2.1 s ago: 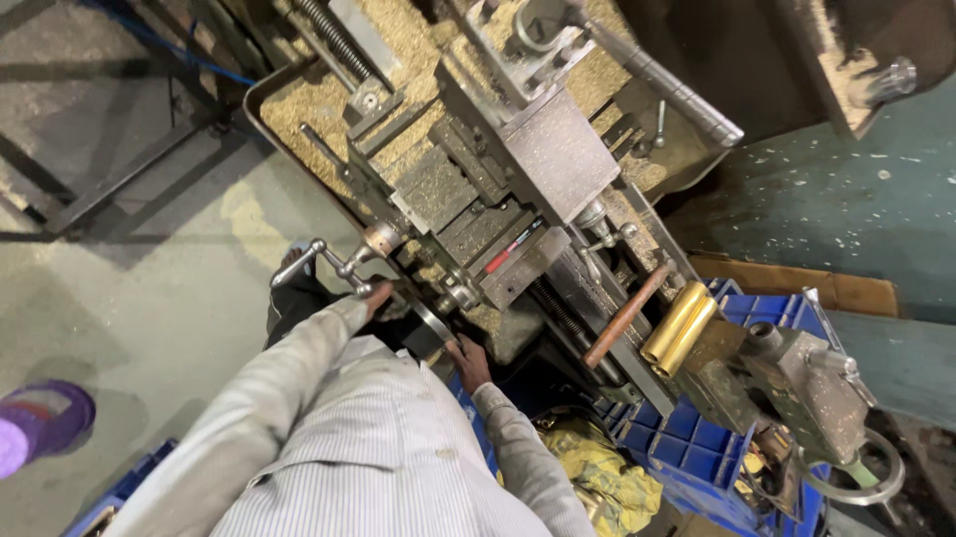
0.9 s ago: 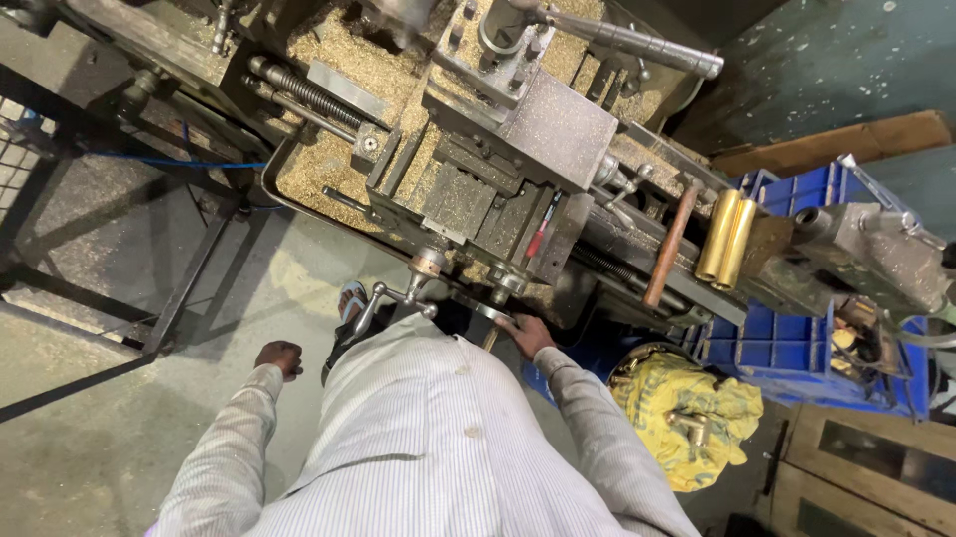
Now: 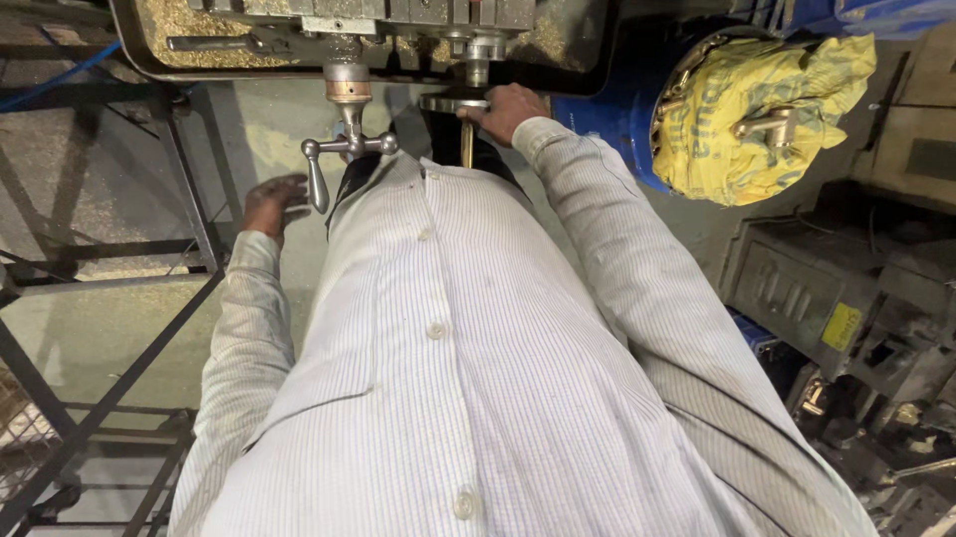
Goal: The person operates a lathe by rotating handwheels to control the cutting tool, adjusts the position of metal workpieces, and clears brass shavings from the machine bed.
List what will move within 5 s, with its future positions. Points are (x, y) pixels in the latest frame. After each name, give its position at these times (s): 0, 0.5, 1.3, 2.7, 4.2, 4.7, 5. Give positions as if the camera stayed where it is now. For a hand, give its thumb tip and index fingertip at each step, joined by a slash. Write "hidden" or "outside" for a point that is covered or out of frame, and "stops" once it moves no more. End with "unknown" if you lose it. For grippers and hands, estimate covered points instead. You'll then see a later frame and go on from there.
chrome ball crank handle: (348, 146) (356, 149) (374, 153) (360, 154) (357, 157) (405, 180) (391, 202)
steel handwheel with brass handle: (459, 104) (461, 106) (468, 110) (470, 110) (482, 110) (509, 138) (489, 150)
left hand: (293, 183)/(303, 180) (302, 133)/(336, 138) (348, 155)/(366, 143) (345, 153)/(328, 131) (372, 174)/(388, 177) (442, 201)/(456, 204) (419, 224)/(424, 230)
right hand: (455, 114)/(500, 132) (451, 115)/(496, 132) (461, 116)/(502, 120) (506, 127)/(511, 103) (533, 114)/(518, 87) (493, 174)/(516, 141) (511, 156)/(522, 123)

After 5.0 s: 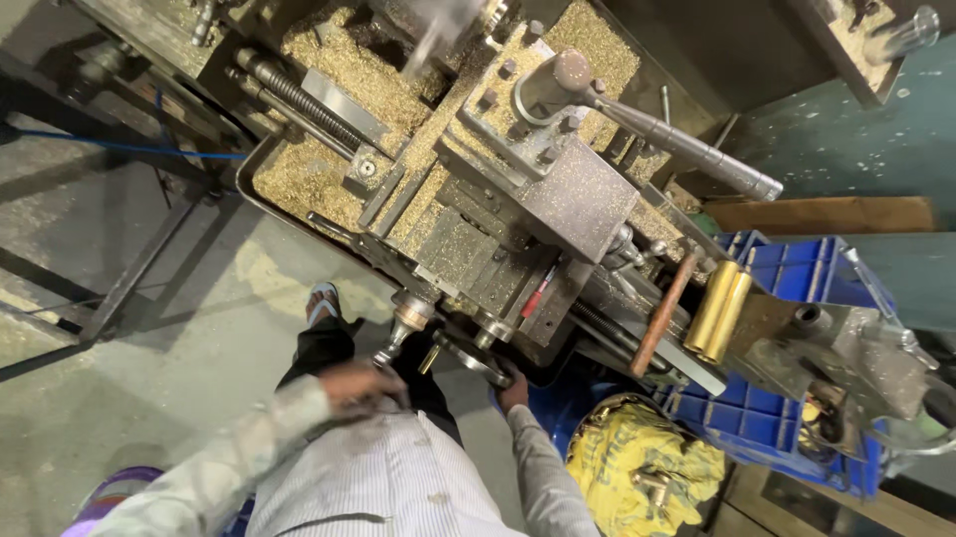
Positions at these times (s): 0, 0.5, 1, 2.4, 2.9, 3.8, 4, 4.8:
chrome ball crank handle: (385, 357) (372, 342) (370, 341) (393, 344) (432, 311) (433, 312) (432, 311) (394, 307)
steel handwheel with brass handle: (471, 358) (466, 351) (462, 349) (480, 365) (500, 332) (495, 333) (495, 332) (485, 337)
left hand: (400, 385)/(399, 391) (434, 384)/(424, 390) (366, 347)/(386, 339) (424, 380)/(442, 378) (417, 324)/(416, 324) (419, 328)/(417, 317) (421, 329)/(418, 317) (372, 199)/(373, 165)
right hand: (484, 370)/(501, 352) (470, 364)/(487, 373) (458, 358)/(484, 372) (460, 364)/(472, 377) (515, 358)/(509, 368) (494, 353)/(539, 351) (494, 347)/(540, 348) (492, 347)/(529, 347)

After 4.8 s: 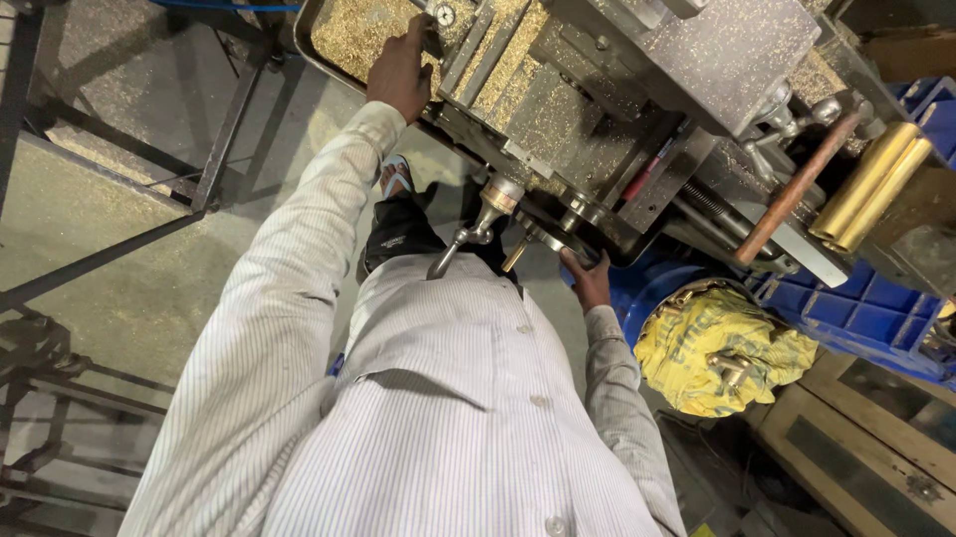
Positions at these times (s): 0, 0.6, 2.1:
steel handwheel with brass handle: (556, 240) (555, 241) (537, 267)
left hand: (423, 73)/(423, 23) (396, 60)/(395, 34) (391, 79)/(383, 91)

